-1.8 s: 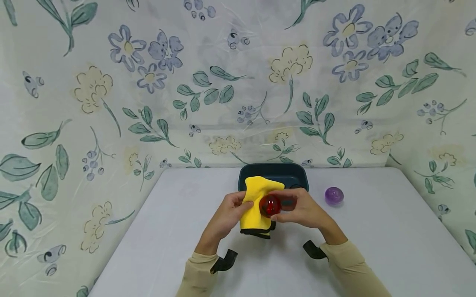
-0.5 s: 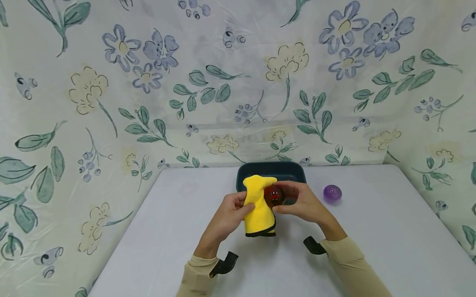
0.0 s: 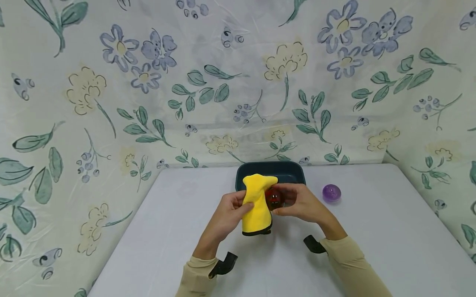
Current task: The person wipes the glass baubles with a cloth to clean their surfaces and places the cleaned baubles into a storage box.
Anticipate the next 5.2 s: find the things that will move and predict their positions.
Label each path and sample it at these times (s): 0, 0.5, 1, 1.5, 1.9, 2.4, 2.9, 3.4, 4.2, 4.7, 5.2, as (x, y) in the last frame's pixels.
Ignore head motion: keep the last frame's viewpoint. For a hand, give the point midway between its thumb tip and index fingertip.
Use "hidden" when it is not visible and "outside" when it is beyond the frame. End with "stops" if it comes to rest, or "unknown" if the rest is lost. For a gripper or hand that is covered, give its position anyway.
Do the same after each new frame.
left hand: (244, 197) (240, 194) (241, 196) (243, 199) (244, 199) (244, 199) (243, 197) (240, 194) (235, 191) (241, 194) (244, 196)
right hand: (259, 199) (257, 203) (252, 204) (255, 194) (259, 192) (260, 191) (261, 194) (258, 197) (253, 206) (253, 200) (258, 193)

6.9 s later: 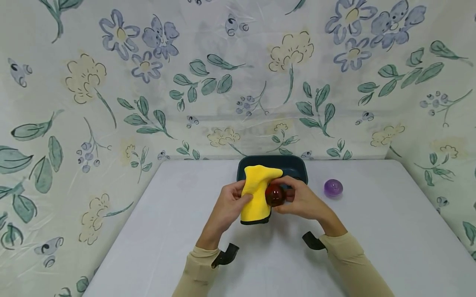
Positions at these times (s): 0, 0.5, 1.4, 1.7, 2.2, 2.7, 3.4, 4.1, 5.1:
left hand: (242, 186) (241, 187) (243, 193) stops

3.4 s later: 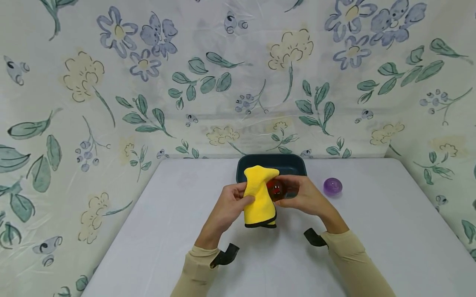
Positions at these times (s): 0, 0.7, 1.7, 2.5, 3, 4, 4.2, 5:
red glass bauble: (277, 189) (274, 195) (267, 195) (272, 184) (274, 188) (276, 193) (272, 196) (268, 194)

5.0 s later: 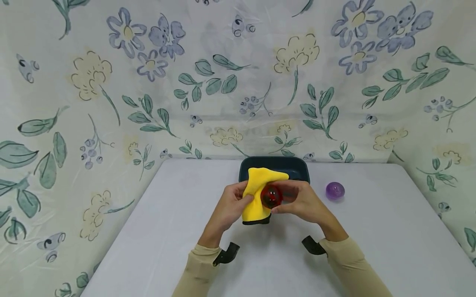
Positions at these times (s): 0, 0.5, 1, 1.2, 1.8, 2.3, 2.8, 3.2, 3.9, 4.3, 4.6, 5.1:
red glass bauble: (271, 196) (272, 193) (272, 194) (273, 193) (272, 192) (275, 186) (276, 188) (277, 190) (276, 196) (271, 197) (272, 193) (275, 185)
right hand: (257, 196) (259, 193) (260, 193) (259, 193) (259, 191) (263, 187) (265, 188) (264, 191) (260, 198) (257, 199) (258, 193) (261, 185)

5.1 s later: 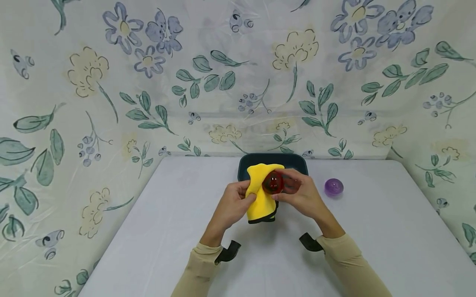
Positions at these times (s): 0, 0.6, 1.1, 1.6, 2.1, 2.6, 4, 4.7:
red glass bauble: (274, 182) (276, 181) (277, 183) (279, 186) (277, 190) (272, 194) (270, 189) (275, 183)
right hand: (260, 183) (263, 180) (265, 183) (264, 188) (262, 192) (259, 196) (259, 188) (263, 183)

